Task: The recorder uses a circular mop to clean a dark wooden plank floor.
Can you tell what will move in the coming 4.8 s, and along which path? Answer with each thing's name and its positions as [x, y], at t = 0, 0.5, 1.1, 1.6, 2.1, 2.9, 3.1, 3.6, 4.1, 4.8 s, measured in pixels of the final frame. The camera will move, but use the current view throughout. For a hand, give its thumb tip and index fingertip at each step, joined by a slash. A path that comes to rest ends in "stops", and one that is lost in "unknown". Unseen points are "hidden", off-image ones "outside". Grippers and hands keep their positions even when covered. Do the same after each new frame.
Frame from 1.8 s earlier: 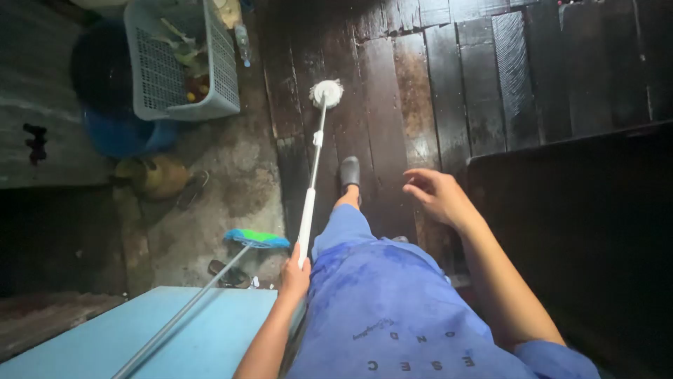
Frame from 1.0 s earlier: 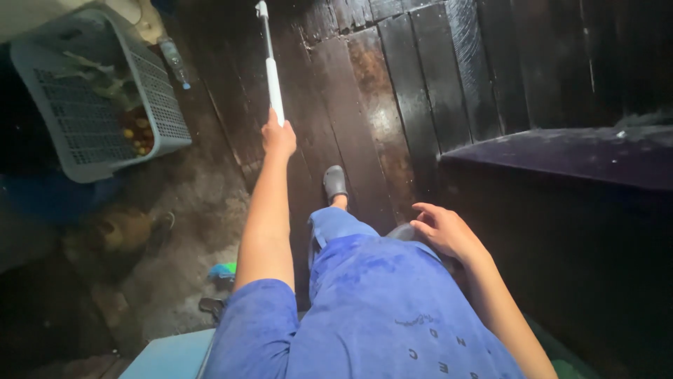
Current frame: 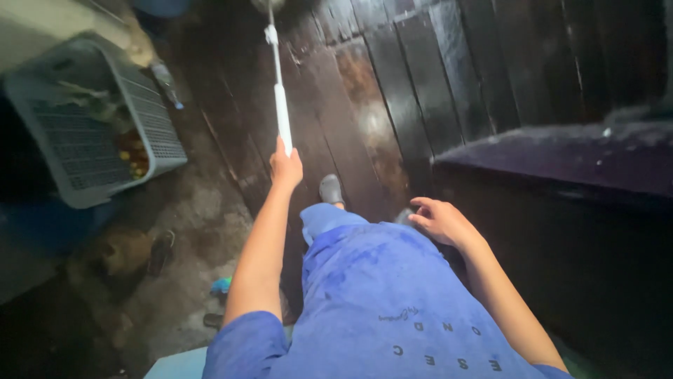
white round-head spin mop: [279, 74] [288, 89] [333, 199] [332, 245] [306, 206] [246, 302] [235, 317] [206, 276] [150, 180] outside
left hand: [295, 149]/[278, 134] [315, 170]/[294, 152] [367, 278]/[343, 247] [312, 319]/[316, 293] [225, 248]/[230, 231] [142, 266]/[154, 245] [134, 270]/[150, 249] [83, 219]/[101, 202] [52, 177]/[65, 164] [125, 265]/[143, 251]
right hand: [410, 219]/[412, 203] [389, 236]/[394, 220] [374, 282]/[362, 273] [349, 337]/[348, 328] [310, 298]/[322, 293] [208, 366]/[225, 353] [185, 378]/outside [168, 321]/[194, 306] [129, 212]/[146, 211] outside

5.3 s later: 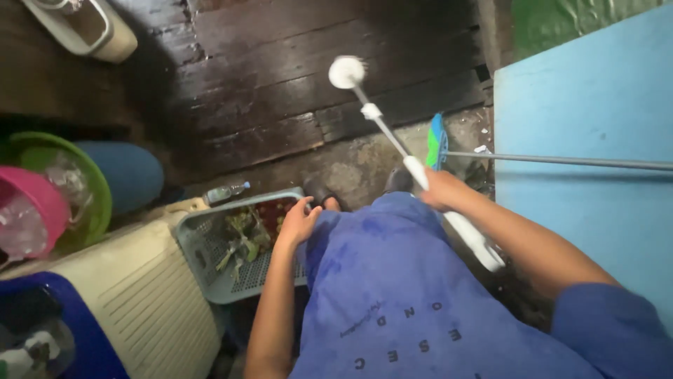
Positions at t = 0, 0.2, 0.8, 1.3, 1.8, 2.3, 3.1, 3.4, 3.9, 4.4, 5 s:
white round-head spin mop: [401, 148] [328, 153] [435, 112] [481, 64] [266, 101] [292, 82] [458, 1] [328, 18] outside outside outside
left hand: [320, 209]/[311, 198] [302, 218]/[293, 207] [353, 187]/[341, 175] [368, 170]/[357, 158] [276, 188]/[268, 182] [285, 185]/[279, 179] [363, 127]/[353, 119] [325, 112]/[315, 105] [235, 85]/[228, 80] [283, 17]/[273, 13] outside
right hand: [422, 196]/[428, 179] [359, 189]/[356, 170] [459, 151]/[451, 133] [482, 106]/[483, 98] [291, 137]/[295, 120] [324, 114]/[314, 96] [450, 46]/[456, 35] [347, 62]/[351, 40] [310, 5]/outside outside outside

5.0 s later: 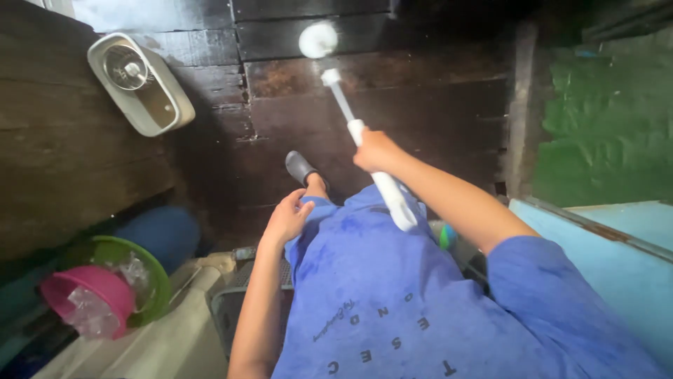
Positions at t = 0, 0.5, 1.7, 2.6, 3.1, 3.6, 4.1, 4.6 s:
white round-head spin mop: [348, 114] [298, 78] outside outside outside outside outside outside
left hand: [312, 203]/[303, 188] [251, 177]/[246, 165] [168, 66]/[163, 61] outside/[172, 1] outside [172, 32]/[165, 32] [169, 6]/[161, 15] outside
right hand: [362, 153]/[367, 136] [325, 114]/[320, 89] [194, 10]/outside outside outside outside outside outside

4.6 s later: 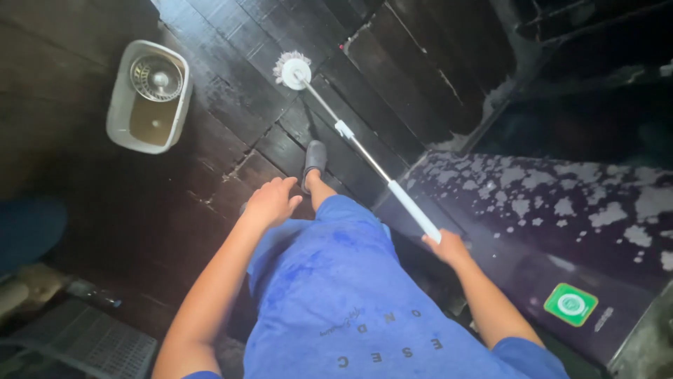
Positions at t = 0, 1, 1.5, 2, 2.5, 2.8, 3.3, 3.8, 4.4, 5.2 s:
white round-head spin mop: [384, 175] [350, 77] [372, 98] [339, 3] outside [374, 7] [517, 39] [553, 41] outside outside
left hand: [300, 199]/[294, 179] [283, 206]/[273, 189] [295, 181]/[283, 163] [287, 160]/[273, 146] [250, 70]/[242, 54] [268, 54]/[262, 40] [336, 17]/[329, 6] outside outside outside
right hand: [423, 237]/[436, 236] [388, 149]/[390, 145] [395, 170]/[404, 167] [340, 61]/[344, 49] [336, 51]/[346, 27] [373, 72]/[385, 50] [491, 77]/[493, 73] [512, 60]/[518, 64] outside [487, 23]/[488, 21]

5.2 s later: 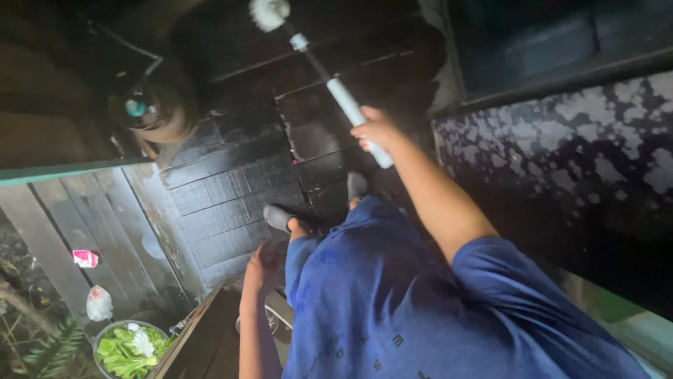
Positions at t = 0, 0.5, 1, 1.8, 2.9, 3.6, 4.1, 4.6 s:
white round-head spin mop: [326, 76] [420, 66] [256, 153] [395, 142] [247, 227] [447, 199] [398, 206] [227, 308]
left hand: [280, 253]/[270, 241] [312, 243]/[300, 223] [230, 322]/[220, 345] [347, 294]/[336, 295] outside/[257, 378] [374, 335]/[368, 329] [334, 373]/[329, 366] outside
right hand: [353, 133]/[351, 119] [414, 124]/[417, 108] [287, 205]/[282, 187] [421, 196]/[418, 177] [294, 268]/[285, 233] [475, 256]/[468, 236] [380, 243]/[385, 238] [255, 353]/[254, 332]

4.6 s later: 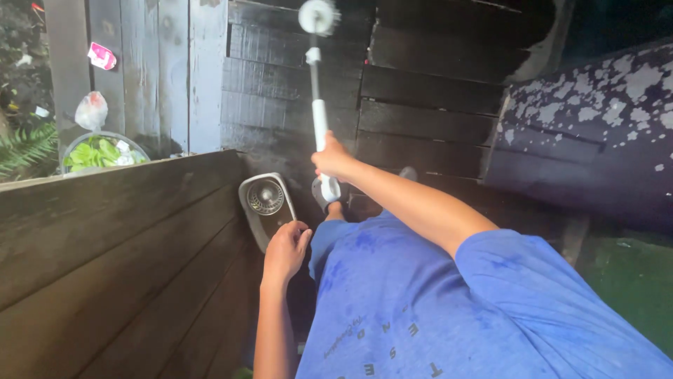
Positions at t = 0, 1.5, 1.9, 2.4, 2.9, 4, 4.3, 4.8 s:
white round-head spin mop: [317, 93] [387, 137] [306, 132] [481, 186] [530, 210] [377, 207] [498, 257] [541, 305]
left hand: [310, 233]/[305, 230] [357, 244]/[352, 238] [329, 257]/[323, 252] [430, 272]/[425, 263] [439, 284]/[433, 274] [357, 311]/[351, 304] [426, 320]/[421, 311] [462, 315]/[457, 306]
right hand: [318, 157]/[323, 139] [387, 203]/[390, 187] [332, 182]/[331, 171] [506, 248]/[504, 220] [503, 255]/[508, 248] [409, 260]/[406, 231] [512, 320]/[507, 297] [531, 365]/[529, 360]

